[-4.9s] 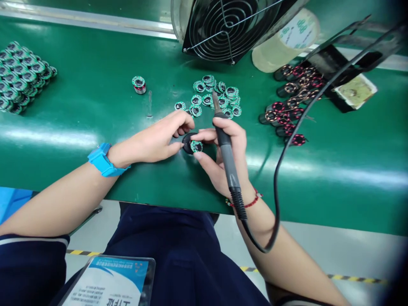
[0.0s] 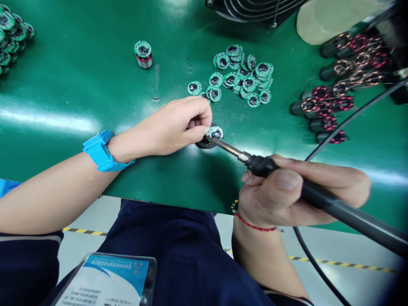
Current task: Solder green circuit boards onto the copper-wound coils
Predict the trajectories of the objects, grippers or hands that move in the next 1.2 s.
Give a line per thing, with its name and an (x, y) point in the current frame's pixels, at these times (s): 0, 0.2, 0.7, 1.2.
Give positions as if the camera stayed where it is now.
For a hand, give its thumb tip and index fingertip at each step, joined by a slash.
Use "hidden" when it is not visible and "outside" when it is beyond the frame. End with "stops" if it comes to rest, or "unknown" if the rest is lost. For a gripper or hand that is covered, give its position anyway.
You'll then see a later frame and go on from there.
black and grey soldering iron: (316, 196) (317, 197) (242, 144) (242, 148)
right hand: (283, 171)/(266, 156) (284, 171)/(295, 149) (214, 143)/(222, 107) (215, 141)/(224, 106)

